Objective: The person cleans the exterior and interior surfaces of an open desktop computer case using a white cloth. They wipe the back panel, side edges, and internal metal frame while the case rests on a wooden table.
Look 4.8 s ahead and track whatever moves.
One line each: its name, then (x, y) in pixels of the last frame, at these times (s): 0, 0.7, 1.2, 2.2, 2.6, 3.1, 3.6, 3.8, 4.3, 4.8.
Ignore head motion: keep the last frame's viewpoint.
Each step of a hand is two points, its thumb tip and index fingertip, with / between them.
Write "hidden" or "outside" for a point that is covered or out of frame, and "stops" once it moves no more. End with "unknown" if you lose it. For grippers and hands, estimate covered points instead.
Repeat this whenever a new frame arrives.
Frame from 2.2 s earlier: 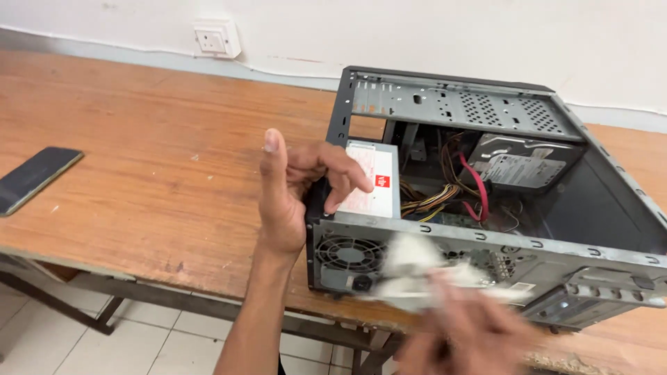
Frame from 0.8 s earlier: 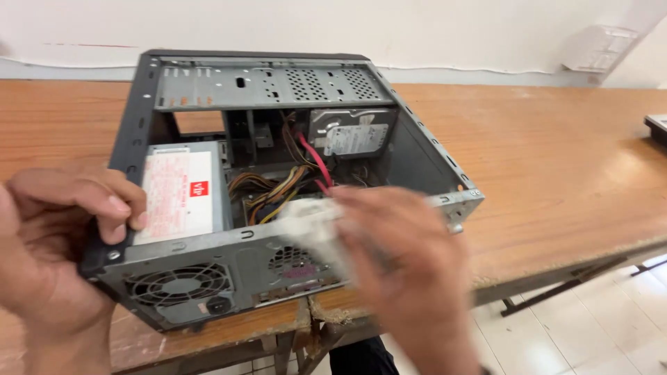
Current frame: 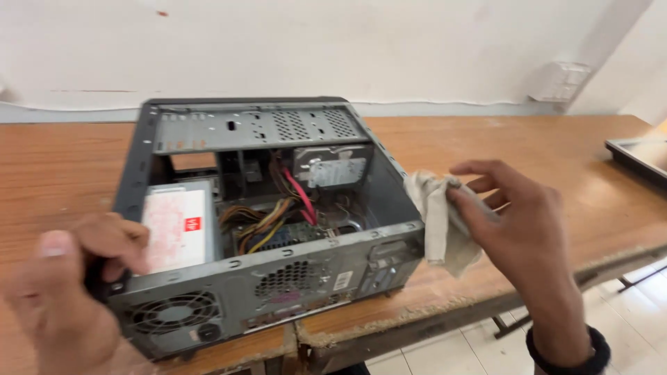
white cleaning cloth: (442, 221) (350, 125) (326, 117) (362, 145) (378, 165) (412, 190) outside outside (208, 337) (194, 347)
left hand: (41, 236)/(120, 265) (61, 249)/(129, 280) (60, 242)/(128, 284) (53, 234)/(120, 276) (49, 235)/(119, 274) (42, 234)/(114, 274) outside/(254, 365) outside (186, 323)/(85, 331) (179, 353)/(150, 349)
right hand: (451, 197)/(451, 178) (353, 113)/(354, 98) (307, 81)/(319, 85) (352, 128)/(356, 111) (368, 143)/(366, 130) (400, 161)/(393, 163) unknown

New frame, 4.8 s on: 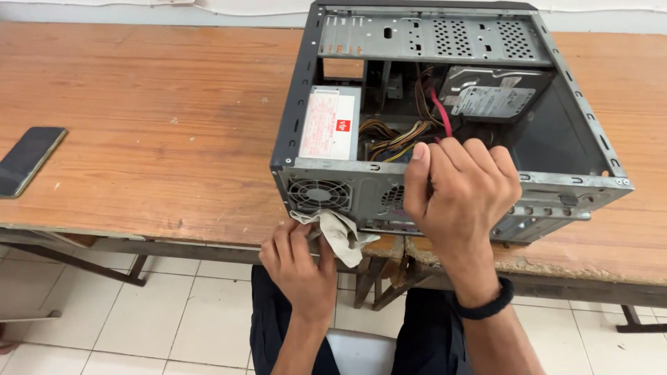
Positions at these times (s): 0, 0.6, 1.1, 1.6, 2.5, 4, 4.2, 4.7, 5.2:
white cleaning cloth: (336, 233) (351, 259) (355, 240) (348, 240) (363, 243) (338, 222) (348, 238) (337, 215) (297, 210)
left hand: (324, 234)/(307, 224) (325, 256)/(323, 245) (340, 240)/(337, 236) (350, 258)/(336, 232) (333, 242)/(329, 226) (345, 232)/(322, 205) (343, 259)/(338, 226) (336, 227)/(336, 212) (304, 228)/(302, 213)

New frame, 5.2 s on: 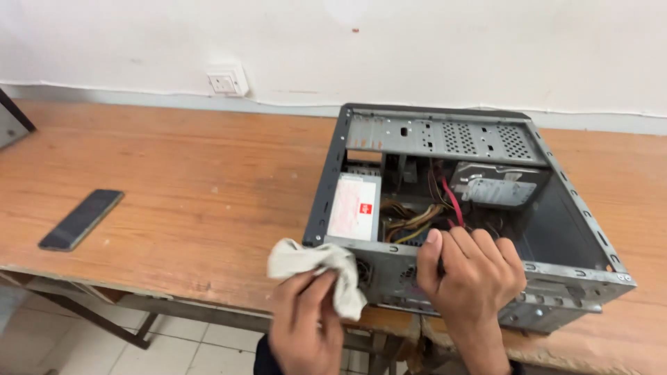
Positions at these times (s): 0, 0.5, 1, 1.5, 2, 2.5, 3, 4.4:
white cleaning cloth: (321, 271) (298, 274) (353, 151) (368, 114) (348, 200) (356, 179) (368, 172) hidden
left hand: (325, 289)/(326, 274) (306, 288)/(309, 272) (348, 146)/(350, 143) (354, 108)/(351, 95) (340, 186)/(336, 177) (346, 174)/(343, 165) (365, 171)/(357, 162) (391, 239)/(388, 228)

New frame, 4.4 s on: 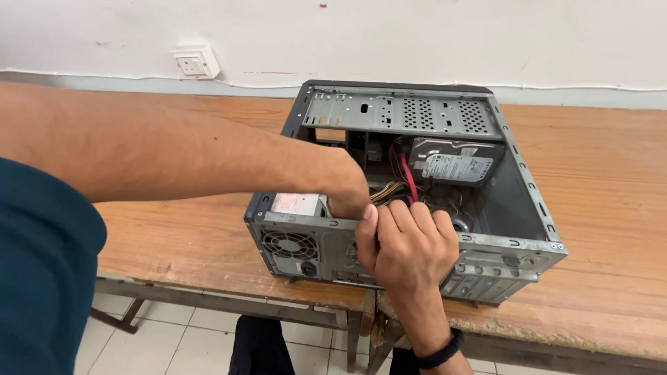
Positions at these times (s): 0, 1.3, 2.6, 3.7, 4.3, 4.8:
white cleaning cloth: hidden (311, 177) (287, 152) (293, 127) (279, 237) (267, 198)
left hand: (355, 224)/(354, 214) (282, 202)/(290, 167) (292, 143)/(297, 171) (313, 131)/(333, 137) (275, 218)/(311, 215) (256, 195)/(296, 187)
right hand: (374, 204)/(386, 230) (382, 205)/(395, 239) (382, 213)/(391, 246) (402, 203)/(407, 230) (375, 205)/(385, 245) (384, 217)/(392, 251)

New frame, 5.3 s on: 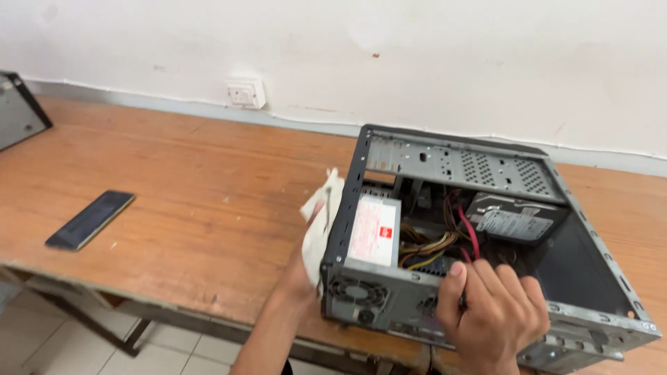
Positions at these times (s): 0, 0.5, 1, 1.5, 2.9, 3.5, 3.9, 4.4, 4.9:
white cleaning cloth: (322, 219) (351, 165) (330, 208) (331, 185) (333, 318) (368, 296) (370, 312) (378, 337) (372, 335)
left hand: (318, 213)/(357, 210) (357, 165)/(370, 162) (325, 215)/(345, 210) (342, 194)/(361, 194) (343, 309)/(340, 301) (419, 343)/(372, 287) (422, 358)/(374, 301) (437, 368)/(379, 308) (420, 354)/(357, 308)
right hand: (466, 257)/(467, 289) (458, 278)/(463, 305) (457, 256)/(462, 291) (474, 268)/(474, 308) (468, 275)/(469, 310) (466, 274)/(471, 302) (475, 276)/(477, 301) (471, 275)/(479, 307) (472, 272)/(477, 302)

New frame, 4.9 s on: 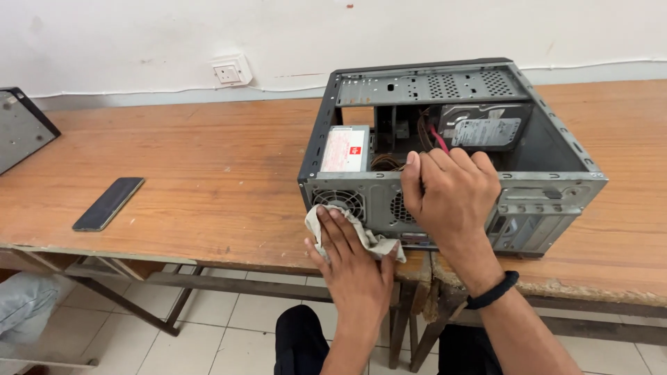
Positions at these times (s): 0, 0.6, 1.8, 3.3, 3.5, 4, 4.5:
white cleaning cloth: (349, 234) (356, 253) (373, 244) (381, 268) (370, 241) (372, 246) (365, 243)
left hand: (394, 245)/(332, 214) (372, 279)/(342, 247) (364, 272)/(345, 247) (359, 283)/(348, 268) (353, 256)/(340, 249) (353, 255)/(345, 243) (347, 251)/(337, 246)

